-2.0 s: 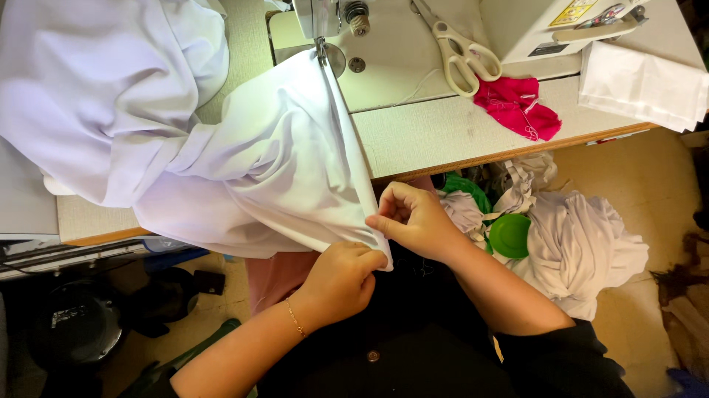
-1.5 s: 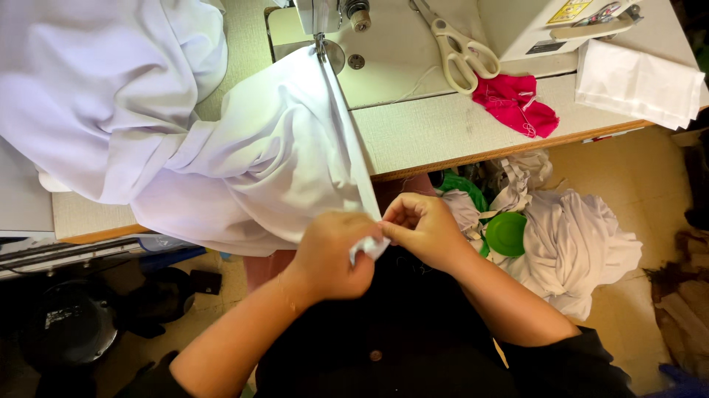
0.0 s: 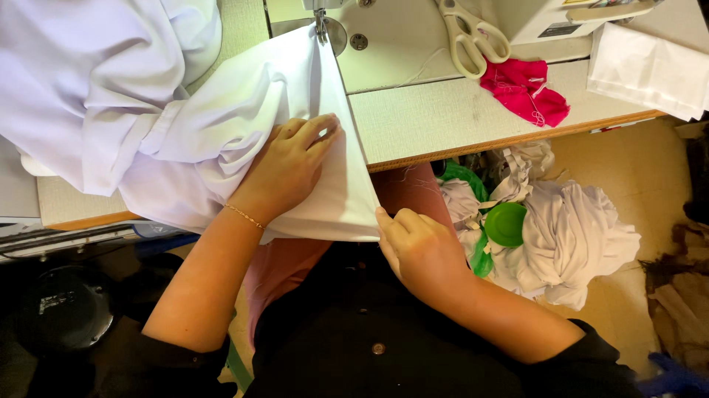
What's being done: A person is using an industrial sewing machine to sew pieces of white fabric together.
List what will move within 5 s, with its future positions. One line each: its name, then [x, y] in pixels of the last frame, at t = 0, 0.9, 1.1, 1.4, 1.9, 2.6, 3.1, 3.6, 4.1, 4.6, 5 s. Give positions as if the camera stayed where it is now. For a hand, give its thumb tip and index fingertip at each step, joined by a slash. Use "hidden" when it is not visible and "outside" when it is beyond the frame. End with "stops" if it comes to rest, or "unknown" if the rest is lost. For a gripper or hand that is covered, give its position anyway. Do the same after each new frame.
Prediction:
large white fabric garment: [199, 130] [204, 128] [194, 129] [182, 119] [176, 119] [171, 98] [171, 104] [172, 100] [172, 86] [173, 85] [189, 97]
left hand: [322, 153]/[336, 135] [361, 209]/[368, 204] [355, 210]/[360, 209] [345, 217]/[369, 169] [342, 184]/[348, 142] [323, 117]/[331, 78] [319, 106]/[327, 65] [314, 56]/[295, 23] [316, 66]/[289, 11] [291, 150]/[260, 67] [171, 55]/[176, 40]
right hand: [383, 227]/[391, 234] [365, 223]/[375, 227] [365, 185]/[347, 175] [359, 187]/[356, 181] [356, 181]/[343, 166] [348, 122]/[337, 116] [348, 100]/[336, 98] [355, 22]/[361, 46] outside/[342, 13] [338, 112]/[363, 109] [348, 67]/[322, 66]

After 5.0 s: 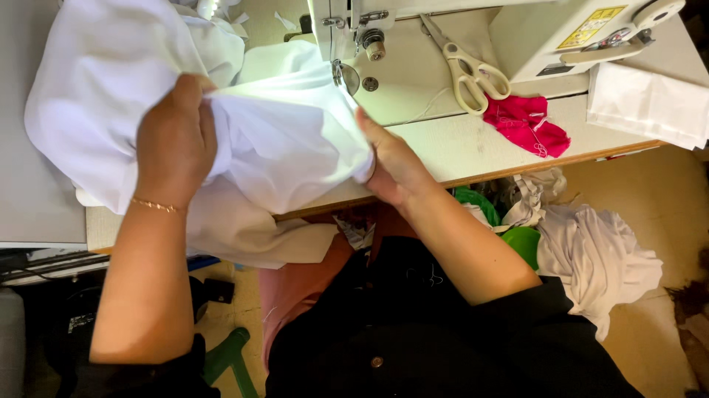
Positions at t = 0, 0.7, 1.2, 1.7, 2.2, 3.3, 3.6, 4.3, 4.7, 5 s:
large white fabric garment: [216, 138] [199, 148] [207, 163] [208, 168] [215, 161] [219, 177] [218, 177] [215, 173] stops
left hand: [203, 103]/[208, 91] [344, 183]/[306, 195] [358, 212]/[345, 194] [316, 180]/[310, 159] [350, 192]/[328, 195] [387, 281]/[392, 280] [386, 291]/[400, 289] [331, 174]/[338, 141] [350, 181]/[366, 171] [340, 181]/[342, 181]
right hand: [356, 109]/[333, 108] [314, 204]/[339, 218] [348, 261]/[329, 260] [399, 173]/[397, 178] [324, 275]/[334, 277] [375, 228]/[386, 221] [369, 234]/[384, 232] [386, 224]/[389, 211] [383, 232]/[379, 215] [385, 239]/[377, 221]

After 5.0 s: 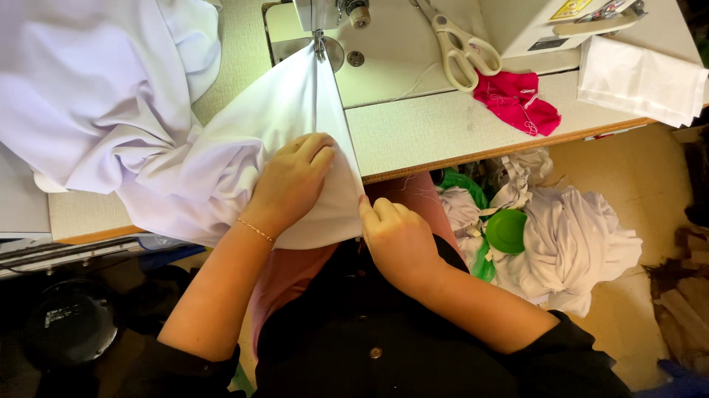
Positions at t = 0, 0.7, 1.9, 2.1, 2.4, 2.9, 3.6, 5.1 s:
large white fabric garment: [194, 149] [200, 150] [181, 130] [179, 133] [178, 130] [175, 127] [180, 119] [220, 149]
left hand: [326, 160]/[328, 160] [343, 199]/[354, 177] [349, 196]/[351, 156] [346, 184]/[346, 143] [337, 155]/[339, 118] [328, 115]/[330, 82] [278, 220]/[275, 155] [197, 187]/[212, 178]
right hand: [372, 220]/[364, 201] [370, 220]/[357, 203] [355, 192]/[343, 178] [355, 181]/[341, 165] [350, 157]/[338, 147] [346, 120]/[337, 118] [364, 101]/[365, 103] [380, 311]/[375, 310]

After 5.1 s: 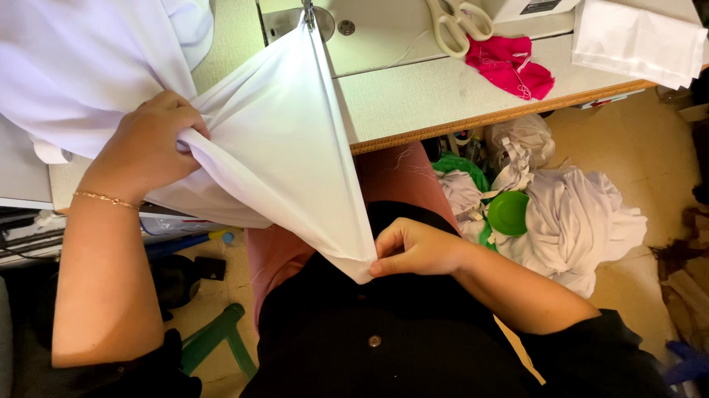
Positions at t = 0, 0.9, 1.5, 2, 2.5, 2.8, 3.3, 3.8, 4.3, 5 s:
large white fabric garment: [211, 116] [191, 126] [195, 121] [197, 111] [197, 109] [195, 114] [195, 112] [181, 109] [171, 95] [170, 80]
left hand: [190, 157]/[205, 149] [349, 241]/[352, 238] [370, 251]/[365, 251] [286, 195]/[316, 156] [319, 117]/[319, 72] [315, 121]/[331, 107] [320, 122]/[336, 87] [318, 130]/[330, 102] [319, 115]/[331, 86] [324, 123]/[335, 95]
right hand: [373, 275]/[369, 276] [386, 230]/[377, 234] [381, 239]/[364, 231] [376, 242]/[366, 237] [395, 249]/[377, 244] [370, 252]/[362, 251] [364, 255]/[352, 250] [357, 252]/[349, 248] [358, 228]/[348, 226] [347, 191]/[335, 185]

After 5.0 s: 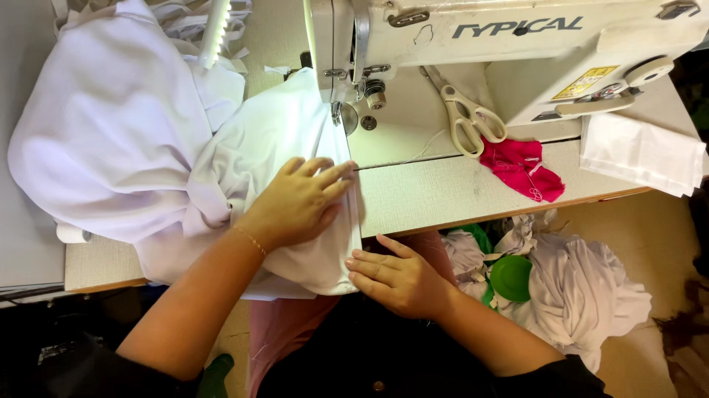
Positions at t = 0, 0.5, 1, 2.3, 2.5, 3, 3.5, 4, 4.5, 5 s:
large white fabric garment: [199, 171] [198, 164] [190, 160] [186, 155] [185, 154] [186, 152] [184, 150] [180, 151] [181, 147] [177, 146]
left hand: [340, 208]/[353, 182] [334, 226]/[351, 192] [332, 189]/[350, 154] [336, 194]/[348, 159] [336, 182]/[341, 150] [315, 181]/[315, 170] [314, 181]/[336, 163] [316, 158]/[331, 137] [332, 162]/[333, 143] [332, 166]/[338, 139]
right hand: [361, 287]/[349, 278] [360, 282]/[348, 273] [361, 237]/[350, 230] [347, 201]/[343, 193] [345, 187]/[341, 182] [350, 182]/[347, 181] [345, 198]/[343, 176] [345, 178]/[340, 153] [347, 183]/[339, 160] [348, 177]/[341, 152]

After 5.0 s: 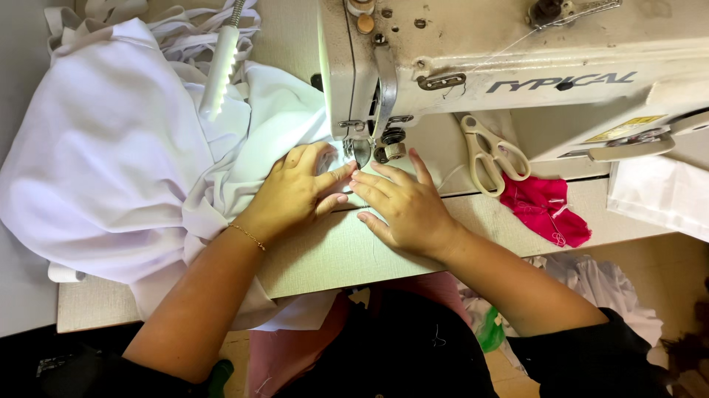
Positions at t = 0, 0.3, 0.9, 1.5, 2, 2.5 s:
sewing machine reverse lever: [629, 150] [629, 150] [629, 150] [632, 149] [602, 163] [628, 153]
left hand: [344, 198]/[350, 168] [342, 193]/[348, 165] [340, 189]/[344, 165] [351, 162]/[345, 125] [352, 168]/[345, 128] [352, 169]/[346, 130]
right hand: [360, 213]/[353, 185] [362, 211]/[352, 182] [366, 211]/[350, 181] [583, 172]/[607, 150] [565, 182]/[573, 167] [578, 184]/[602, 156]

